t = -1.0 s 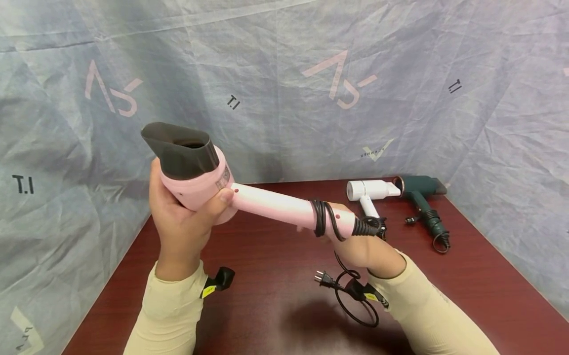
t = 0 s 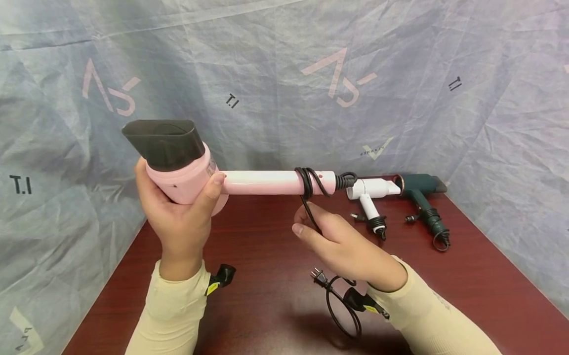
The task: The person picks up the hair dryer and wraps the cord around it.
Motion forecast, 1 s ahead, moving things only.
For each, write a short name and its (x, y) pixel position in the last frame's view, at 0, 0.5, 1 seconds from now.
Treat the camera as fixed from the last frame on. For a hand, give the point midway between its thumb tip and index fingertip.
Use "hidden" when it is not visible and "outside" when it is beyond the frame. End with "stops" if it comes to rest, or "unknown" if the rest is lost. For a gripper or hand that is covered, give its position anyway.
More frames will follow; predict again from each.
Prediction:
pink hair dryer with black cord: (226, 181) (214, 172) (218, 177)
left hand: (195, 158) (182, 156) (185, 155)
right hand: (297, 230) (295, 243) (313, 236)

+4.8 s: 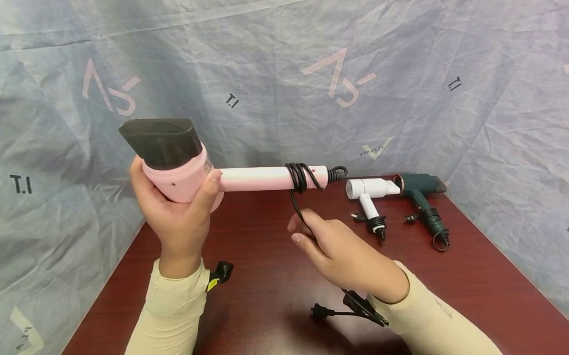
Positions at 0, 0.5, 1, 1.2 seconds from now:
pink hair dryer with black cord: (222, 179) (215, 176) (208, 171) (216, 177)
left hand: (189, 157) (180, 156) (175, 150) (184, 151)
right hand: (292, 236) (299, 252) (311, 253) (318, 248)

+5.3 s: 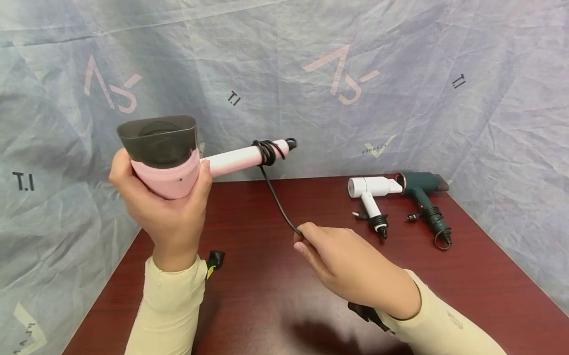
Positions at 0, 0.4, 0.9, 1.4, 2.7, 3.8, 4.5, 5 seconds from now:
pink hair dryer with black cord: (209, 166) (216, 169) (249, 192) (258, 211) (235, 190) (223, 177) (239, 187) (259, 202)
left hand: (171, 151) (183, 149) (224, 165) (239, 184) (205, 163) (192, 152) (211, 158) (233, 170)
right hand: (300, 247) (309, 228) (335, 205) (344, 195) unknown

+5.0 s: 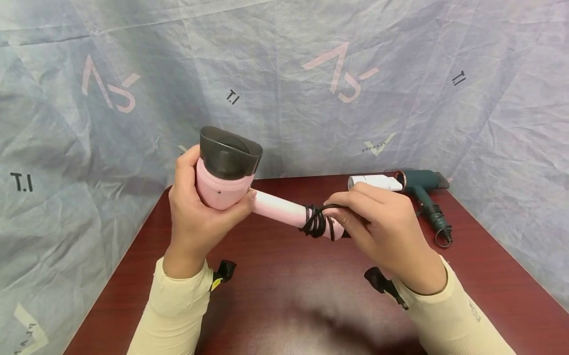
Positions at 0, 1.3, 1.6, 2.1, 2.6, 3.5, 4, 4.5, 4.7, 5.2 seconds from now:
pink hair dryer with black cord: (255, 200) (243, 200) (237, 191) (240, 188) (243, 188) (263, 209) (286, 192) (318, 196) stops
left hand: (229, 169) (217, 168) (208, 161) (212, 158) (214, 161) (250, 179) (240, 175) (252, 184) (255, 186) (262, 190)
right hand: (325, 211) (314, 208) (308, 217) (299, 236) (295, 237) (287, 222) (296, 210) (322, 211) stops

